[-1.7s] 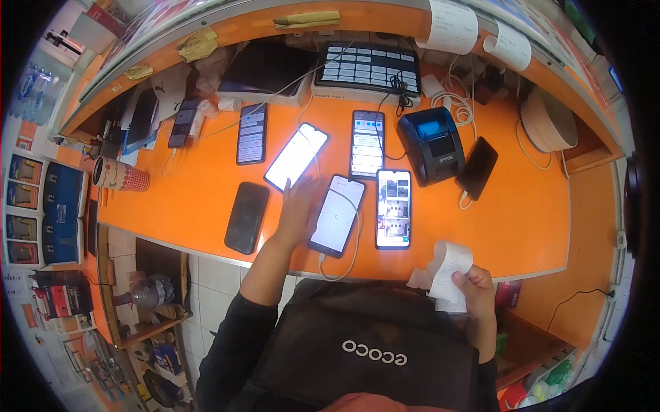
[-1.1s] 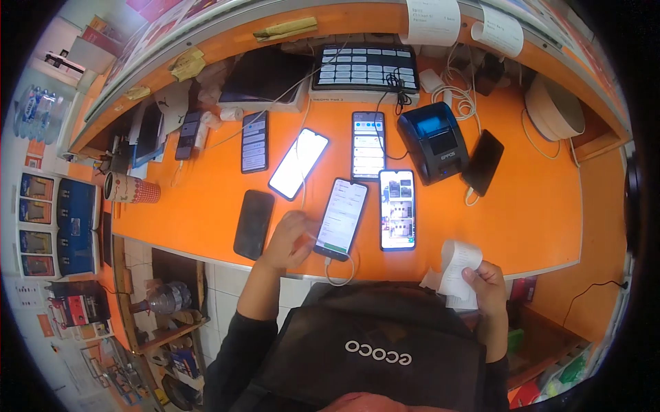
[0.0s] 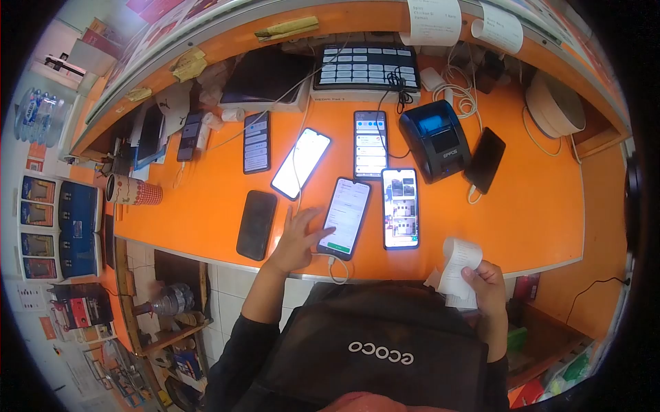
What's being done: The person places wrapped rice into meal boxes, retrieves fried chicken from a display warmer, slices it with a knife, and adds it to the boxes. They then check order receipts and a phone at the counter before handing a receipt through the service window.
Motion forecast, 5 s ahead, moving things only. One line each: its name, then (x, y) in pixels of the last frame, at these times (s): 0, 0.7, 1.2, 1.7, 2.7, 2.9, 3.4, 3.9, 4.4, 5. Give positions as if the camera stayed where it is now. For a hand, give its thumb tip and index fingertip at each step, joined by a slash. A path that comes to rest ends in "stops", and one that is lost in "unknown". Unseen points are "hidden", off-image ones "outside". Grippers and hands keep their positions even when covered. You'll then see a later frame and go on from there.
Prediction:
short white paper receipt: (461, 266) (459, 267) (461, 264) (459, 265) (460, 267) (468, 270) (477, 276) (489, 271) (532, 235) (535, 152)
long white paper receipt: (459, 302) (460, 302) (459, 301) (459, 300) (461, 301) (468, 306) (471, 308) (488, 319) (514, 291) (462, 261)
left hand: (315, 245)/(334, 232) (310, 245)/(326, 226) (312, 250)/(329, 225) (314, 248)/(322, 215) (314, 242)/(321, 216) (312, 243)/(320, 217) (302, 246)/(312, 222) (480, 245)/(489, 246) (529, 257)/(538, 225) (468, 267)/(478, 233)
right hand: (464, 270)/(457, 266) (465, 269)/(456, 265) (465, 269)/(457, 267) (463, 269)/(456, 264) (464, 272)/(458, 265) (472, 275)/(464, 266) (483, 279)/(475, 271) (492, 288)/(479, 281) (538, 237)/(520, 231) (534, 176)/(527, 158)

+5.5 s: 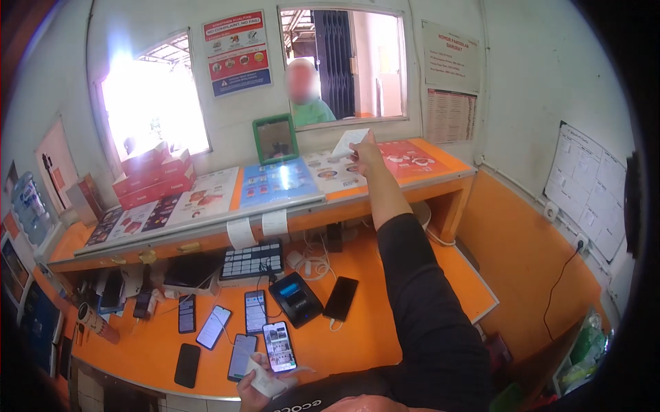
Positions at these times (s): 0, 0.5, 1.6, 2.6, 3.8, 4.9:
short white paper receipt: (350, 143) (339, 132) hidden hidden hidden hidden
long white paper receipt: (265, 382) (257, 374) outside hidden hidden hidden
left hand: (253, 373)/(259, 357) (249, 364)/(251, 353) outside unknown
right hand: (349, 147)/(370, 132) (340, 130)/(355, 117) outside unknown

